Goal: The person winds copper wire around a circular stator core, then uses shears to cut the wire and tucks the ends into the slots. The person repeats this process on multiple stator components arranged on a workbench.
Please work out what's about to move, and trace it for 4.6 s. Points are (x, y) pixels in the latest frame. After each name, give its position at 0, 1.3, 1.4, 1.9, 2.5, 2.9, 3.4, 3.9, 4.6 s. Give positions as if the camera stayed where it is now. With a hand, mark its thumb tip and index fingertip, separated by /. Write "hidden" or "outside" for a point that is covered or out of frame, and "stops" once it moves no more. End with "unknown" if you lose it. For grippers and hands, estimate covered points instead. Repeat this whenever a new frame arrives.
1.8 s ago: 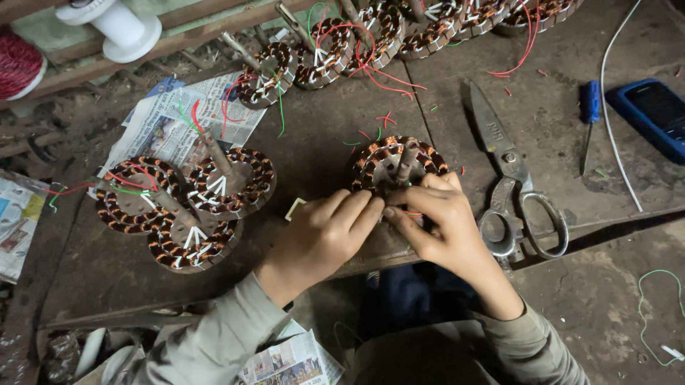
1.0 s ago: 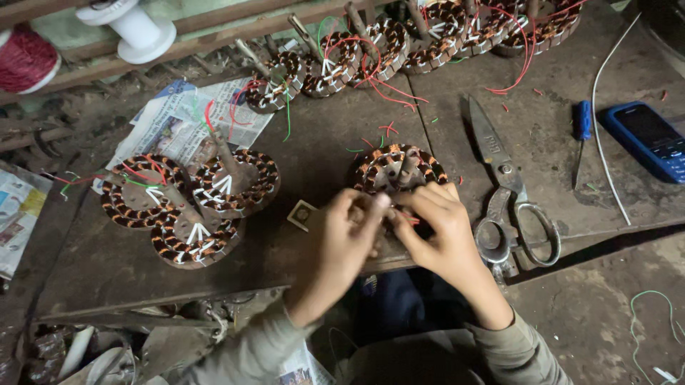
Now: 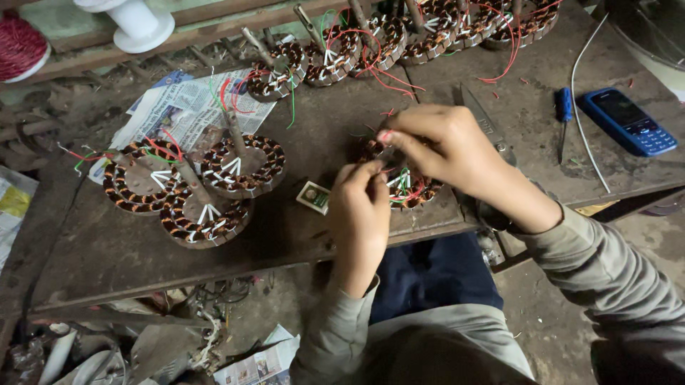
long red insulated wire: (385, 138) (426, 115) (430, 114) (449, 96) (435, 92) (429, 93) (354, 113) (377, 147) (385, 137)
left hand: (383, 174)/(379, 163) (405, 170)/(398, 161) (401, 170)/(393, 160) (404, 186)/(381, 179) (423, 187)/(388, 176) (414, 181)/(387, 176) (397, 177)/(389, 163) (390, 170)/(385, 163) (390, 165)/(382, 161)
right hand: (388, 140)/(389, 132) (426, 115)/(435, 112) (428, 111)/(439, 110) (453, 59)/(454, 65) (442, 11)/(446, 28) (448, 16)/(447, 32) (384, 118)/(363, 100) (404, 148)/(413, 122) (416, 125)/(409, 112)

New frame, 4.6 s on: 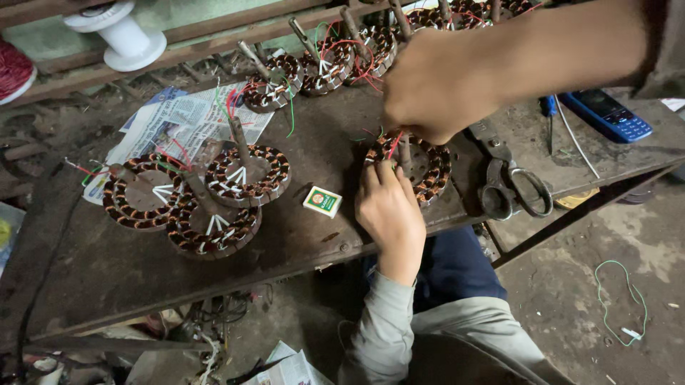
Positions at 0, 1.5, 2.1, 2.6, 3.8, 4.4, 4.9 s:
copper-wound stator with metal shaft: (407, 169) (420, 173) (414, 180) (411, 180) (409, 184) (413, 187) (408, 188)
long red insulated wire: (395, 142) (406, 140) (425, 145) (421, 162) (382, 100) stops
left hand: (401, 170)/(392, 166) (403, 176)/(400, 166) (395, 188)/(393, 180) (402, 189)/(397, 186) (411, 194)/(399, 197) (414, 193)/(404, 194) (409, 194)/(397, 192)
right hand: (429, 128)/(421, 117) (451, 134)/(447, 113) (468, 133)/(423, 117) (445, 154)/(418, 137) (422, 213)/(410, 144) stops

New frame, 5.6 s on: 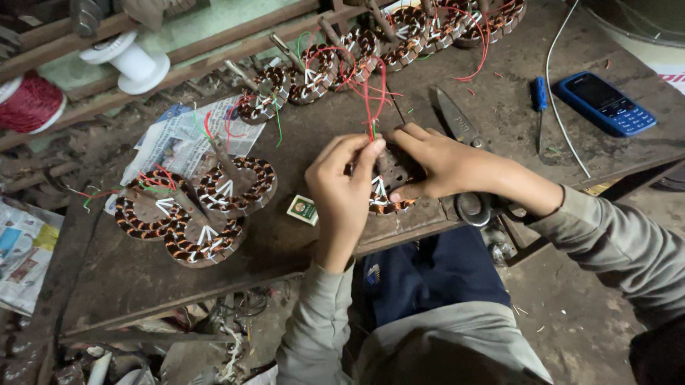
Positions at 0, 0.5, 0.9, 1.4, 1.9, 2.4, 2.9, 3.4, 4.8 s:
long red insulated wire: (375, 70) (370, 70) (293, 151) (293, 151) (293, 151) (301, 127) (338, 186) (347, 212) (327, 176)
left hand: (376, 142)/(372, 138) (374, 150)/(367, 142) (373, 185)/(365, 176) (376, 183)/(367, 174) (375, 184)/(365, 170) (366, 144)/(361, 134) (370, 144)/(373, 137) (368, 149)/(369, 133) (362, 134)/(359, 126)
right hand: (399, 202)/(387, 140) (404, 198)/(380, 145) (406, 192)/(409, 172) (393, 192)/(395, 169) (391, 185)/(394, 174) (399, 189)/(400, 171) (400, 194)/(399, 175) (399, 198)/(402, 180) (395, 189)/(399, 179)

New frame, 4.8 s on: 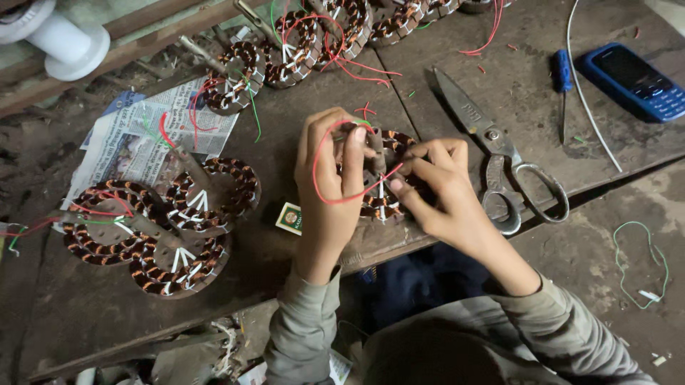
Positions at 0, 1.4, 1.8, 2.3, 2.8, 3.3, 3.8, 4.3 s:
long red insulated wire: (316, 180) (273, 116) (302, 107) (284, 103) (289, 94) (291, 92) (289, 93) (304, 89)
left hand: (359, 132)/(354, 120) (358, 183)/(350, 174) (350, 184)/(353, 175) (358, 181)/(350, 174) (358, 177)/(350, 168) (355, 173)/(350, 167) (349, 174)/(344, 168) (352, 173)/(351, 158)
right hand: (396, 188)/(400, 176) (391, 197)/(401, 144) (389, 195)/(403, 142) (385, 196)/(401, 145) (382, 192)/(403, 142) (384, 194)/(401, 144) (384, 186)/(404, 138) (386, 189)/(401, 146)

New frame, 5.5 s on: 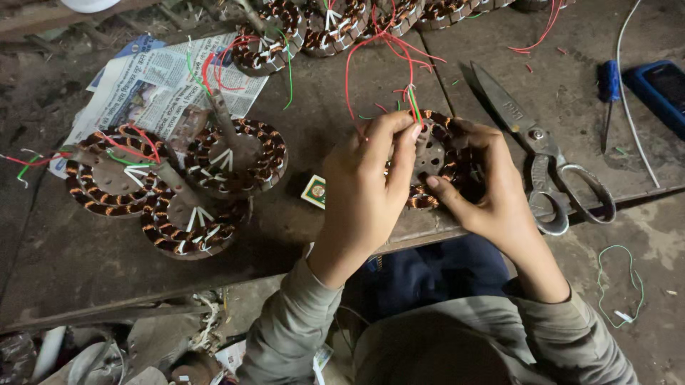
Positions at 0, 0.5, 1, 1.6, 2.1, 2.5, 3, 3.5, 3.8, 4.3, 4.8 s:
copper-wound stator with metal shaft: (427, 159) (431, 161) (427, 162) (427, 162) (428, 162) (430, 165) (454, 178) (391, 159) (384, 158) stops
long red insulated wire: (362, 45) (397, 37) (402, 38) (414, 35) (431, 37) (453, 66) (455, 78) (436, 79) (410, 80) (427, 73) (429, 72)
left hand: (413, 131)/(410, 120) (431, 136)/(427, 117) (419, 130)/(414, 117) (425, 128)/(422, 121) (430, 130)/(427, 122) (425, 129)/(421, 125) (428, 122)/(422, 117) (419, 134)/(406, 127) (409, 137)/(402, 124) (402, 136)/(391, 122) (402, 135)/(390, 120)
right hand: (429, 184)/(463, 132) (433, 184)/(465, 137) (431, 185)/(462, 138) (431, 185)/(462, 137) (429, 185)/(459, 138) (427, 184)/(453, 143) (439, 186)/(456, 140) (445, 161)/(461, 138) (427, 131)/(435, 125) (432, 128)/(441, 115) (437, 126)/(450, 117)

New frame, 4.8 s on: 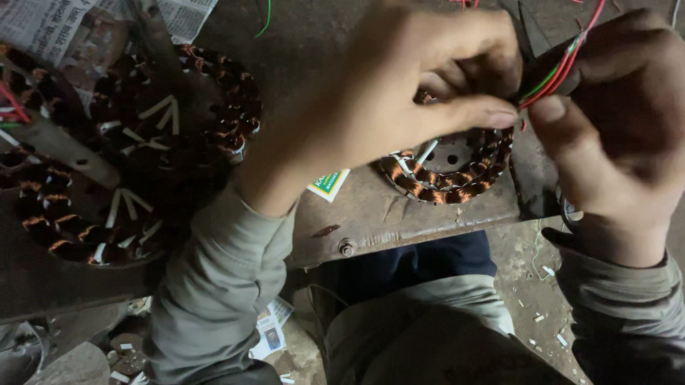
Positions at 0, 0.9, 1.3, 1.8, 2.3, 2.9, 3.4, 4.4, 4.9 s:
copper-wound stator with metal shaft: (447, 139) (448, 138) (461, 143) (456, 141) (463, 142) (466, 142) (470, 141) (487, 139) (480, 140)
long red insulated wire: (596, 13) (460, 48) (442, 44) (385, 43) (410, 52) (407, 45) (404, 18) outside outside
left hand: (513, 123)/(499, 89) (423, 136)/(418, 109) (438, 144)/(439, 118) (435, 150)/(429, 133) (439, 151)/(435, 133) (443, 150)/(440, 134) (445, 141)/(438, 127) (460, 151)/(449, 141) (448, 157)/(446, 140)
right hand: (540, 106)/(560, 95) (547, 110)/(578, 94) (522, 114)/(542, 76) (472, 150)/(495, 119) (477, 154)/(503, 122) (472, 157)/(500, 123) (471, 162)/(501, 126) (510, 140)/(532, 124) (505, 143)/(529, 126)

